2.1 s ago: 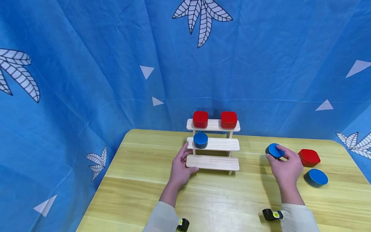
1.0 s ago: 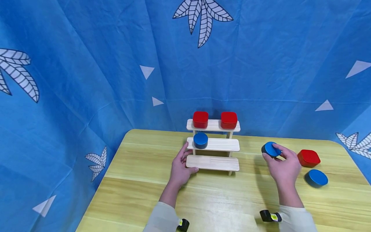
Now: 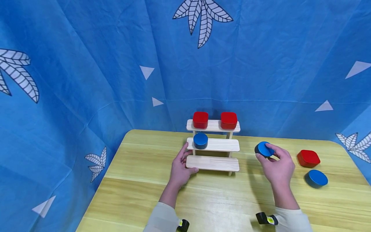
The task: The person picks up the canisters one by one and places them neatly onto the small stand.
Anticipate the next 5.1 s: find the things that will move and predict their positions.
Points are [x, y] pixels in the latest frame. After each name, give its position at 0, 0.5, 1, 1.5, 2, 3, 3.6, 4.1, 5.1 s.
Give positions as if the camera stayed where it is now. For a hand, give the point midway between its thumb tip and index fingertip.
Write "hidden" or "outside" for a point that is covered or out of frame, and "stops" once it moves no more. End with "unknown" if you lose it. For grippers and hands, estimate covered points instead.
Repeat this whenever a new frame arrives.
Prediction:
round blue canister: [264, 150] [262, 148] [259, 148] [256, 148] [252, 148] [244, 148] [240, 147] [237, 146] [231, 143]
right hand: [263, 147] [261, 146] [257, 146] [254, 146] [250, 147] [242, 147] [238, 146] [235, 145] [229, 143]

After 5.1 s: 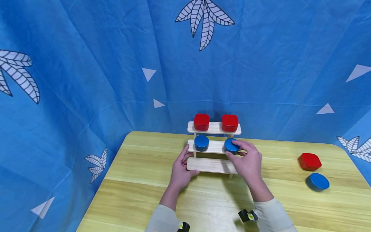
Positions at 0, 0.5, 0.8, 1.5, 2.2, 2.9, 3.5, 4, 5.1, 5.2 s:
right hand: [230, 145] [228, 145] [227, 144] [228, 144] [233, 147] [240, 152] [249, 154] [257, 156] [272, 160] [274, 161]

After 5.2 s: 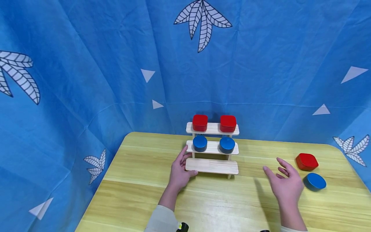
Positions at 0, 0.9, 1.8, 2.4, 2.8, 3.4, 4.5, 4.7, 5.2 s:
right hand: [271, 160] [283, 164] [296, 170] [302, 172] [306, 174] [310, 177] stops

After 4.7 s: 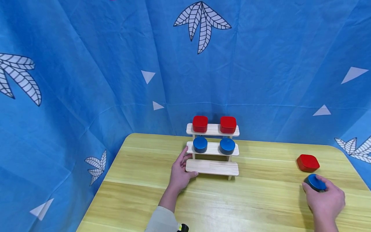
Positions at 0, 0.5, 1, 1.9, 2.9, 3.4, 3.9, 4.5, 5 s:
round blue canister: [315, 183] [316, 183] [314, 182] [311, 180] [307, 179] [305, 177] [303, 176] [299, 175] [295, 174]
right hand: [311, 178] [313, 178] [312, 177] [308, 175] [305, 174] [304, 173] [301, 172] [297, 171] [293, 170]

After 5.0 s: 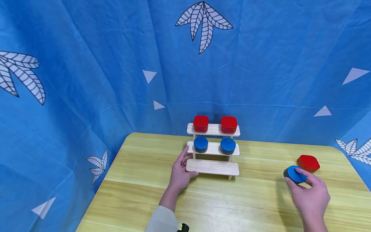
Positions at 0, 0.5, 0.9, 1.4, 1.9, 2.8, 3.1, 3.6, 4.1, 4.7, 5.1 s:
round blue canister: [295, 175] [292, 174] [290, 174] [287, 174] [283, 174] [276, 173] [274, 174] [270, 173] [265, 173] [258, 172] [257, 173]
right hand: [293, 171] [289, 171] [287, 171] [284, 171] [279, 171] [272, 171] [270, 172] [266, 171] [261, 171] [255, 172] [253, 172]

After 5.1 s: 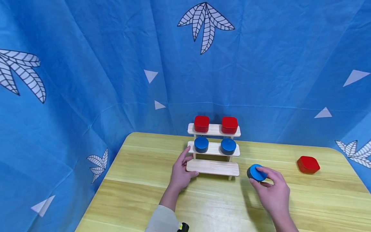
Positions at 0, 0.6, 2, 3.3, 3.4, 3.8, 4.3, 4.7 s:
round blue canister: [257, 173] [250, 172] [241, 172] [234, 171] [234, 171] [231, 170] [229, 170] [226, 170]
right hand: [254, 172] [247, 172] [239, 173] [231, 171] [231, 171] [228, 171] [226, 170] [224, 170]

